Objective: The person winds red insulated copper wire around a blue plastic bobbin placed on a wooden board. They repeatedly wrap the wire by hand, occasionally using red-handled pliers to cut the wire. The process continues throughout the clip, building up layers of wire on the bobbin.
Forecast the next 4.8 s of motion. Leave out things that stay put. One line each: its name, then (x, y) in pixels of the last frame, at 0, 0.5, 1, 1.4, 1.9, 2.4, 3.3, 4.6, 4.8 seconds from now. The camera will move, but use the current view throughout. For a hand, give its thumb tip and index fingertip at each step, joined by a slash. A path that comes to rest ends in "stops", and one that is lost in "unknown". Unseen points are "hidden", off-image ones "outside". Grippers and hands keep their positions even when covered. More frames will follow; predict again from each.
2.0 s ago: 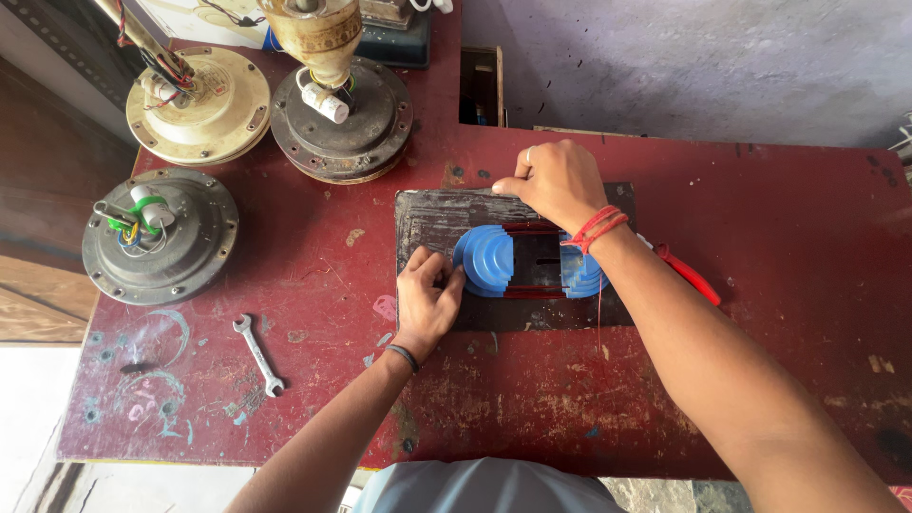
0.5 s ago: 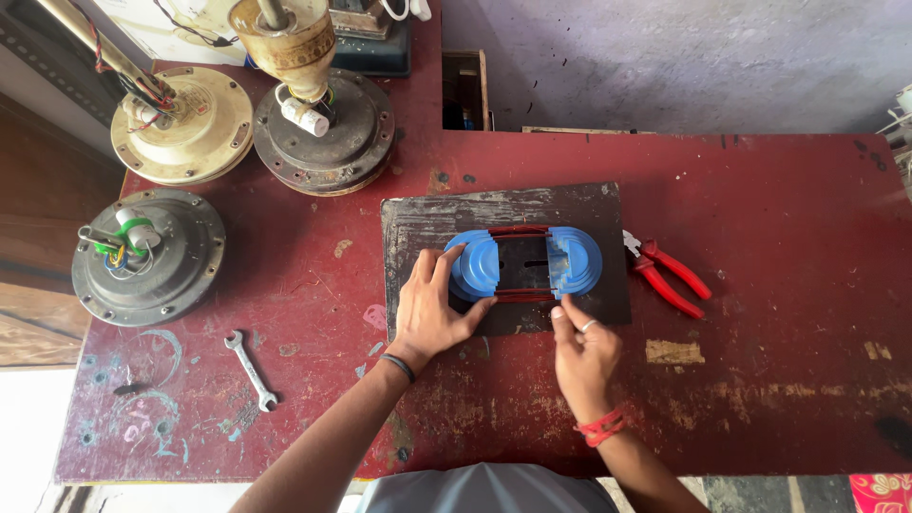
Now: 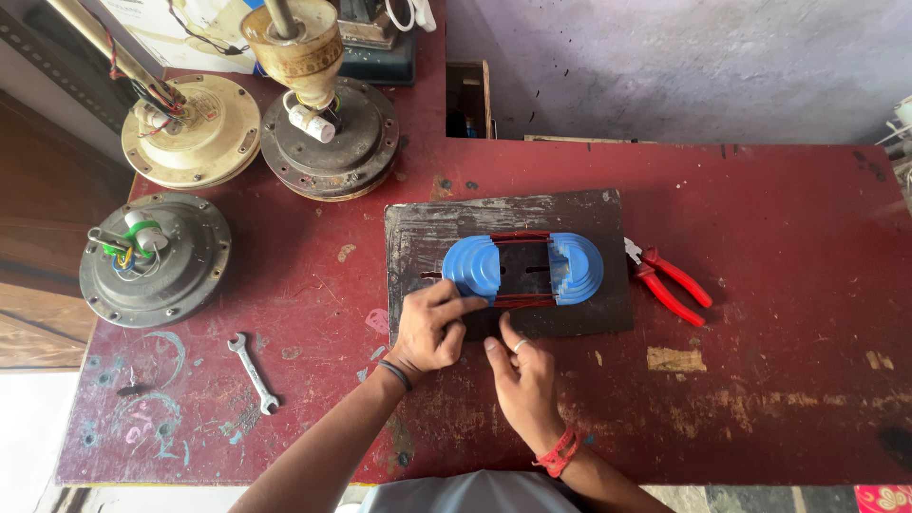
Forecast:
red insulated copper wire: (519, 301) (516, 301) (522, 346) (522, 302) (496, 232) (510, 238) (516, 236) stops
left hand: (455, 326)/(480, 303) (471, 340)/(480, 329) (489, 336)/(474, 326) (475, 302)/(460, 315) (466, 294)/(465, 306) (460, 285)/(462, 303) (455, 283)/(463, 295) (448, 267)/(434, 288) (448, 265)/(435, 285)
right hand: (489, 341)/(501, 312) (472, 368)/(473, 333) (561, 364)/(556, 384) (613, 306)/(602, 308) (518, 214)/(518, 208) (507, 189)/(509, 185) (514, 196)/(521, 191) (526, 202)/(539, 203) (537, 203)/(548, 204)

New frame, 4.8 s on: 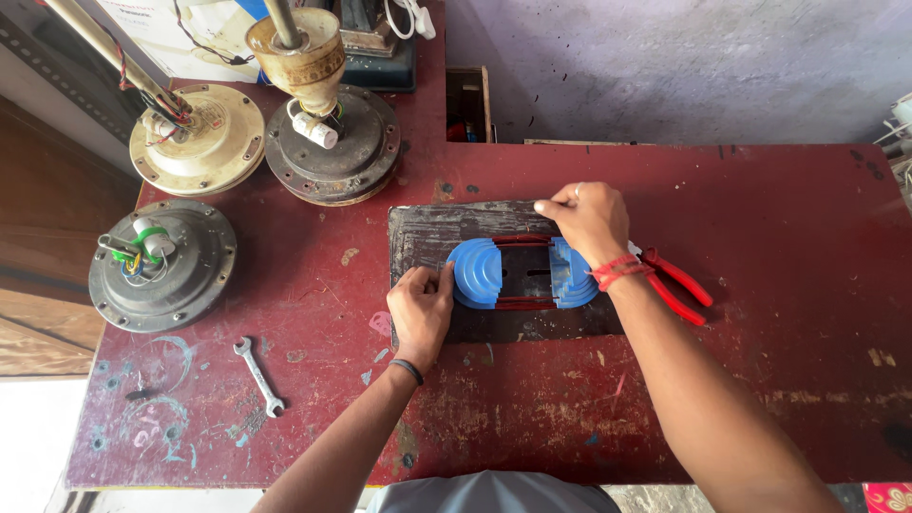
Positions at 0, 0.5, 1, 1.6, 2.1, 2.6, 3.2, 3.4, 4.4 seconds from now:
red insulated copper wire: (523, 239) (527, 241) (529, 245) (529, 246) (529, 306) (528, 305) (525, 305) (526, 306) (508, 309)
left hand: (451, 266)/(439, 286) (484, 312)/(472, 241) (502, 309)/(475, 242) (502, 306)/(473, 242) (503, 306)/(472, 244) (504, 305)/(472, 242) (491, 309)/(466, 248) (464, 315)/(471, 284) (484, 317)/(476, 317)
right hand: (539, 204)/(550, 205) (577, 231)/(581, 231) (588, 237)/(591, 240) (604, 259)/(605, 258) (600, 298)/(603, 288) (588, 310)/(593, 294) (516, 335)/(530, 310) (489, 339)/(505, 308) (531, 325)/(530, 339)

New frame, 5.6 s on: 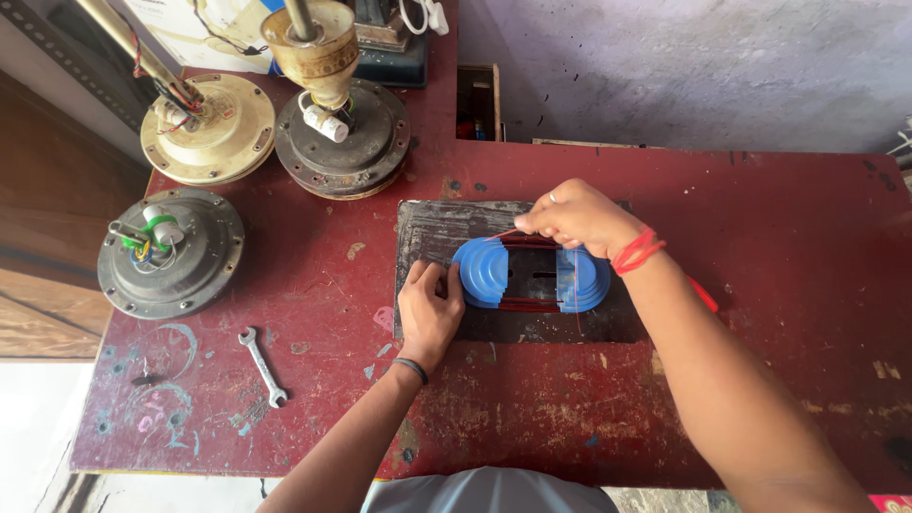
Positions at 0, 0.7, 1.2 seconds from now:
red insulated copper wire: (504, 234) (540, 246) (535, 253)
left hand: (455, 268)/(444, 287) (506, 313)/(486, 243) (508, 316)/(486, 245)
right hand: (520, 226)/(533, 230) (581, 224)/(576, 225) (603, 298)/(607, 300)

